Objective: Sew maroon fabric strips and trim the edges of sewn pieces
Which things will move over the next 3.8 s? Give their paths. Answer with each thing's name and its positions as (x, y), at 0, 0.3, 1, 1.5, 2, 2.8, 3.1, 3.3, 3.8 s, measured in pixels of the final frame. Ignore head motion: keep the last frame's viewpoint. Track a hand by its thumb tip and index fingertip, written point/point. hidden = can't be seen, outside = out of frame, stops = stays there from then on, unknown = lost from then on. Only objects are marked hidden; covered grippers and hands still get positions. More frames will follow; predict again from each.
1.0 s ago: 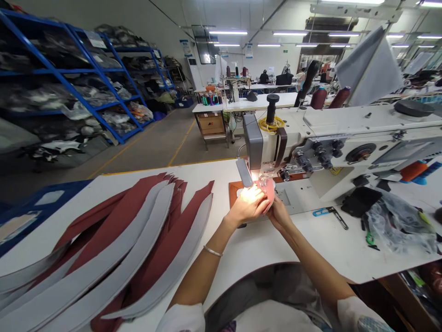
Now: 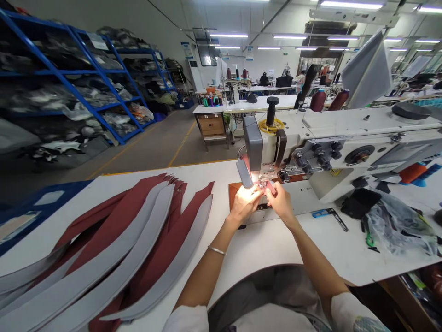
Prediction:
maroon and gray fabric strip: (180, 248) (180, 248) (180, 248) (216, 249) (250, 241) (260, 252) (261, 251) (264, 248) (266, 236)
left hand: (261, 196)/(264, 194) (259, 194)/(261, 192) (253, 197)/(255, 189) (230, 250)/(226, 238) unknown
right hand: (267, 191)/(271, 193) (270, 188)/(271, 193) (270, 188)/(272, 191) (239, 229)/(243, 213) (260, 210)/(257, 199) (266, 198)/(261, 196) (268, 200)/(262, 194) (269, 208)/(263, 195) (269, 204)/(264, 195)

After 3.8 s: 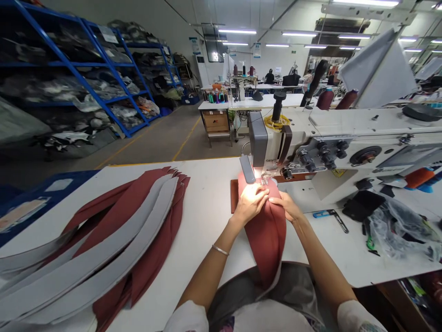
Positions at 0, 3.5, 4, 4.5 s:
maroon and gray fabric strip: (266, 231) (273, 210) (272, 203) (270, 195)
left hand: (266, 197)/(270, 191) (272, 204)/(270, 199) (271, 202)/(269, 197) unknown

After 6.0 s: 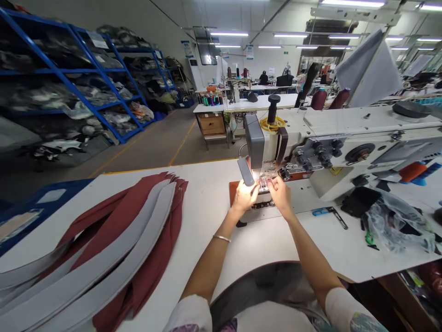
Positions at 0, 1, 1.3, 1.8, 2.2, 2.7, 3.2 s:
maroon and gray fabric strip: (267, 184) (242, 170) (242, 170) hidden hidden hidden hidden
maroon and gray fabric strip: (119, 238) (115, 247) (234, 254) (250, 254) (256, 246) (263, 246) (265, 240)
maroon and gray fabric strip: hidden (157, 236) (209, 242) stops
left hand: (259, 187)/(261, 186) (166, 230)/(163, 238) (256, 253)/(259, 252) (256, 211)/(261, 199) (266, 201)/(268, 191) (266, 199)/(268, 189) (266, 200)/(269, 194)
right hand: (270, 183)/(273, 187) (258, 222)/(259, 221) (235, 227)/(240, 200) (261, 197)/(260, 198) (268, 196)/(263, 192) (271, 202)/(265, 191) (272, 205)/(266, 194)

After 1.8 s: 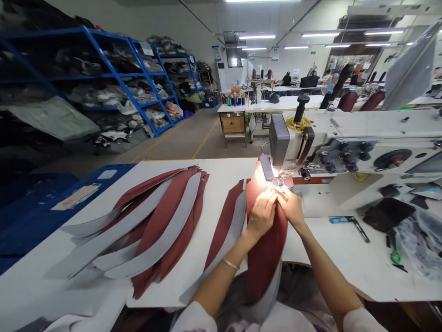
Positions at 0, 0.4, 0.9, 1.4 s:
maroon and gray fabric strip: (267, 242) (272, 236) (278, 237) (280, 232)
left hand: (272, 207)/(277, 195) (282, 199)/(285, 190) (282, 197)/(285, 188) (282, 198)/(286, 192)
right hand: (277, 194)/(276, 196) (284, 194)/(280, 190) (287, 200)/(282, 189) (288, 203)/(282, 192)

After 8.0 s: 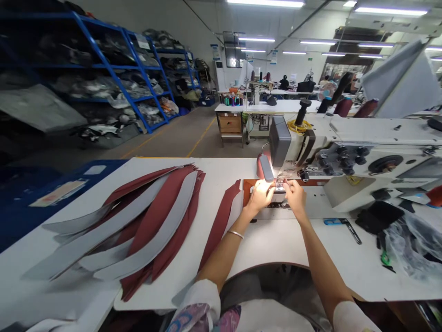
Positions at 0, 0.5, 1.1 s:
maroon and gray fabric strip: (224, 224) (229, 233) (263, 240)
left hand: (273, 190)/(275, 187) (245, 239)/(240, 228) (274, 203)/(278, 193)
right hand: (286, 185)/(286, 188) (247, 217)/(255, 204) (277, 199)/(276, 194)

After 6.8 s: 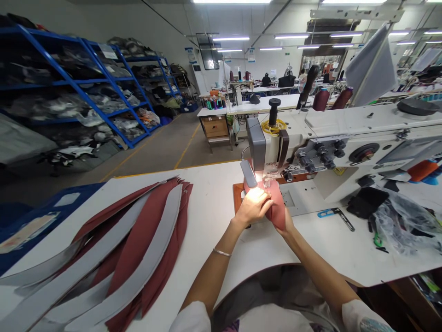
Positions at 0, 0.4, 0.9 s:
maroon and gray fabric strip: (275, 204) (271, 197) (271, 191)

